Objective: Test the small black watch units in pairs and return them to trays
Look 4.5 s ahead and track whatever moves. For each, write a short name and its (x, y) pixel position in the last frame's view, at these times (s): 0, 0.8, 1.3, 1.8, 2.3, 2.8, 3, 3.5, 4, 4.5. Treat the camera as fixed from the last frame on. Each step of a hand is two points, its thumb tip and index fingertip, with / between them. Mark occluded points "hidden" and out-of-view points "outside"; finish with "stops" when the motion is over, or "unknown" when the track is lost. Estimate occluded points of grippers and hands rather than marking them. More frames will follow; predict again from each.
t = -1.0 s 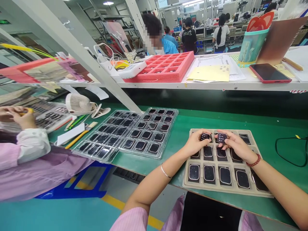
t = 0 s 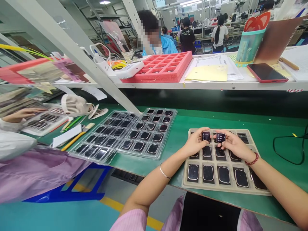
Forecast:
left hand: (209, 143)/(210, 129) (210, 143)/(211, 130) (208, 138)/(210, 132) (210, 140)/(212, 135) (209, 141)/(212, 137) (208, 140)/(212, 136) stops

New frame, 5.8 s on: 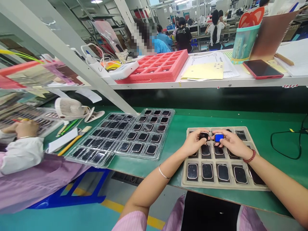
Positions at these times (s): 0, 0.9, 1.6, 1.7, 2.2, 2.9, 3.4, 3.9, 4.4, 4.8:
small black smartwatch unit: (204, 137) (204, 138) (205, 135) (205, 135) (204, 136) (203, 136) (203, 135) (204, 135) (201, 129) (204, 133)
small black smartwatch unit: (219, 138) (220, 138) (223, 138) (222, 136) (221, 137) (221, 137) (220, 137) (219, 137) (225, 128) (223, 131)
left hand: (208, 140)/(210, 132) (210, 139)/(209, 136) (208, 137)/(210, 130) (208, 139)/(210, 130) (210, 140)/(210, 132) (209, 141)/(209, 133) (209, 139)/(209, 131) (209, 142)/(209, 130) (198, 125)/(208, 130) (206, 135)/(208, 129)
right hand: (219, 141)/(212, 132) (219, 138)/(212, 134) (218, 139)/(216, 135) (218, 140)/(216, 133) (218, 143)/(215, 134) (220, 142)/(214, 133) (219, 143)/(214, 133) (219, 143)/(213, 130) (229, 125)/(216, 130) (223, 135)/(218, 128)

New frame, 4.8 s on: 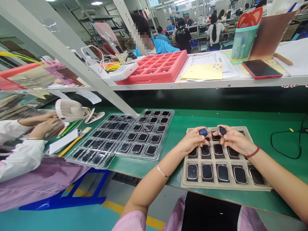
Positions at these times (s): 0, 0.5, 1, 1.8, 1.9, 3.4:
small black smartwatch unit: (223, 131) (222, 137) stops
left hand: (205, 136)/(207, 129) (208, 140)/(210, 130) (208, 142)/(211, 132) (208, 143)/(211, 133) (208, 142)/(211, 133) (202, 142)/(211, 133)
right hand: (222, 135)/(217, 128) (218, 141)/(216, 133) (219, 142)/(215, 134) (219, 142)/(214, 134) (219, 142)/(215, 134) (221, 142)/(217, 135)

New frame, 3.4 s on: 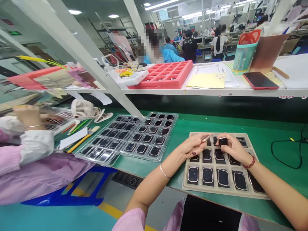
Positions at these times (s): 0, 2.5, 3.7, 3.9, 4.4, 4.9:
small black smartwatch unit: (205, 139) (205, 155) (209, 137) stops
small black smartwatch unit: (223, 142) (255, 157) (220, 136) (219, 137) (217, 141) (217, 141)
left hand: (204, 145)/(213, 138) (206, 174)/(212, 146) (212, 138)/(212, 129) (213, 141)/(213, 130) (214, 142)/(213, 133) (214, 142)/(213, 134)
right hand: (222, 147)/(218, 140) (249, 164)/(233, 138) (221, 139)/(217, 128) (220, 141)/(216, 132) (219, 145)/(215, 138) (218, 146)/(214, 138)

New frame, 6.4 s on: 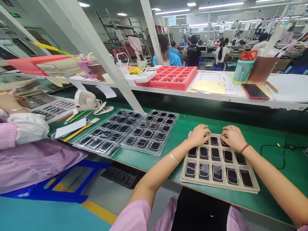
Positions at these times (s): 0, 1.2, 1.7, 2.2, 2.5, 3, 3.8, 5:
small black smartwatch unit: (205, 140) (212, 137) (211, 137) (210, 139) (210, 136) (209, 137) (210, 137) (208, 139)
right hand: (221, 137)/(221, 138) (222, 140)/(217, 133) (221, 140)/(217, 134) (220, 139)/(217, 137) (220, 144)/(217, 137) (219, 145)/(217, 138) (218, 142)/(216, 137) (219, 142)/(215, 138)

